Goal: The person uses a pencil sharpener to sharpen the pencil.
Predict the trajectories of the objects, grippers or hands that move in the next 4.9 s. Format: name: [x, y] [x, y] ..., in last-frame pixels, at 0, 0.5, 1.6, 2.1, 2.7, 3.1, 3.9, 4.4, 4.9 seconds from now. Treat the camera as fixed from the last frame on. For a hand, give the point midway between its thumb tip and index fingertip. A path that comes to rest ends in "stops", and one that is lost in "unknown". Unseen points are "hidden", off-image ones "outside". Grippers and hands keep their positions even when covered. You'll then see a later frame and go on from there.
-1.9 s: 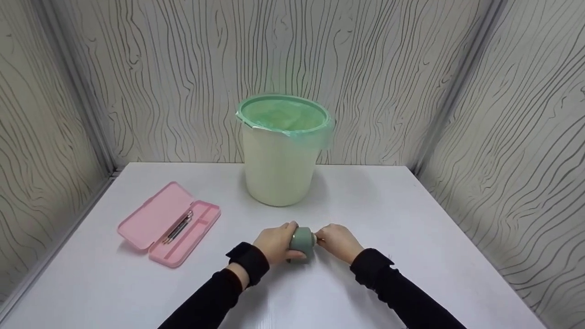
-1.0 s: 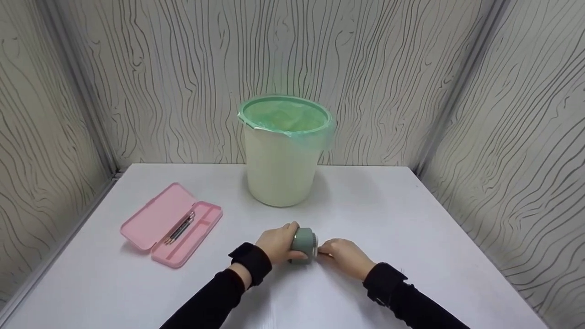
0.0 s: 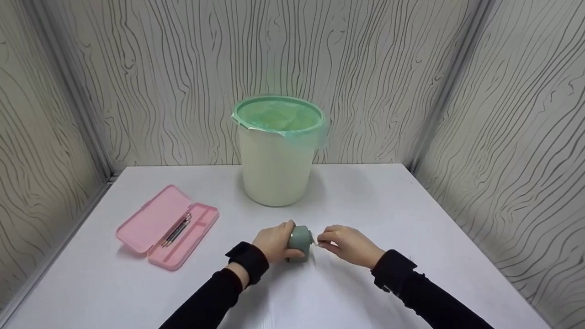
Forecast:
right hand: [327, 252] [327, 246] [322, 233] [322, 233] [320, 241] [322, 250] [323, 259] stops

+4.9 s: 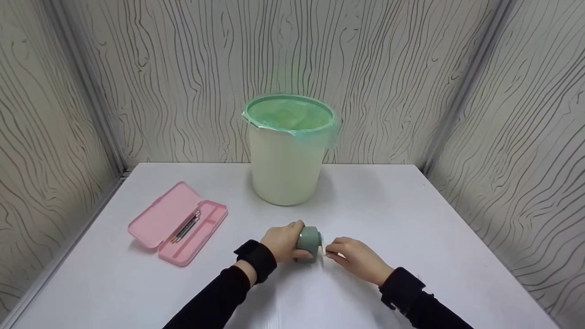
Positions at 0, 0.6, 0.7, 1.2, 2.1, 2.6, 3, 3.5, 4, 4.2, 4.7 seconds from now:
right hand: [334, 263] [335, 249] [336, 244] [332, 233] [330, 233] [332, 255] [332, 261] [334, 264] [337, 256] [337, 253] [336, 248]

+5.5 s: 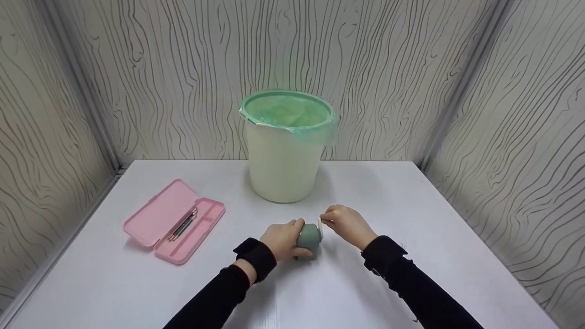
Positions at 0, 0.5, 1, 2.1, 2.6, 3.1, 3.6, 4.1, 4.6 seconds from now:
right hand: [329, 229] [329, 237] [331, 257] [336, 255] [335, 245] [334, 235] [329, 231] [328, 237] [331, 256]

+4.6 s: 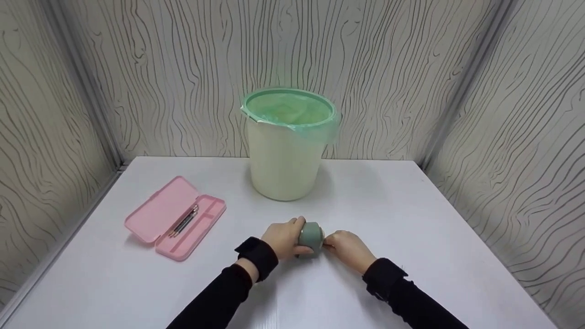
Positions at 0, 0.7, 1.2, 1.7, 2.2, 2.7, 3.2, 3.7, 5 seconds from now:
right hand: [332, 254] [336, 259] [337, 254] [336, 236] [333, 229] [331, 230] [333, 242] [332, 254] [337, 246]

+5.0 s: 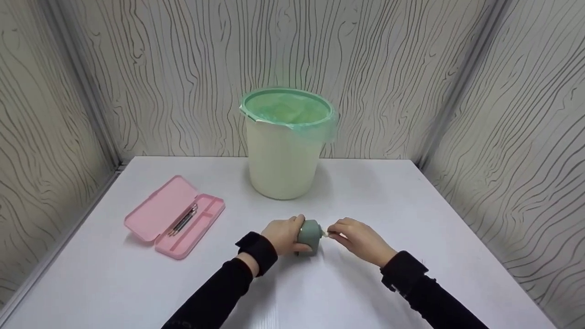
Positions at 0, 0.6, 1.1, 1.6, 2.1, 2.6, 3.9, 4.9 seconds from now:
right hand: [336, 244] [332, 226] [329, 233] [332, 245] [332, 253] [336, 254] [331, 225] [332, 244]

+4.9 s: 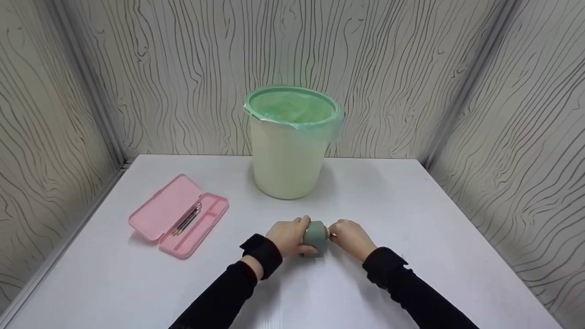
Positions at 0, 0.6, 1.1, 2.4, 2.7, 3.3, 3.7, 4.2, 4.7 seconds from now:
right hand: [337, 245] [338, 256] [341, 258] [340, 232] [335, 227] [336, 240] [337, 252] [337, 256] [343, 256]

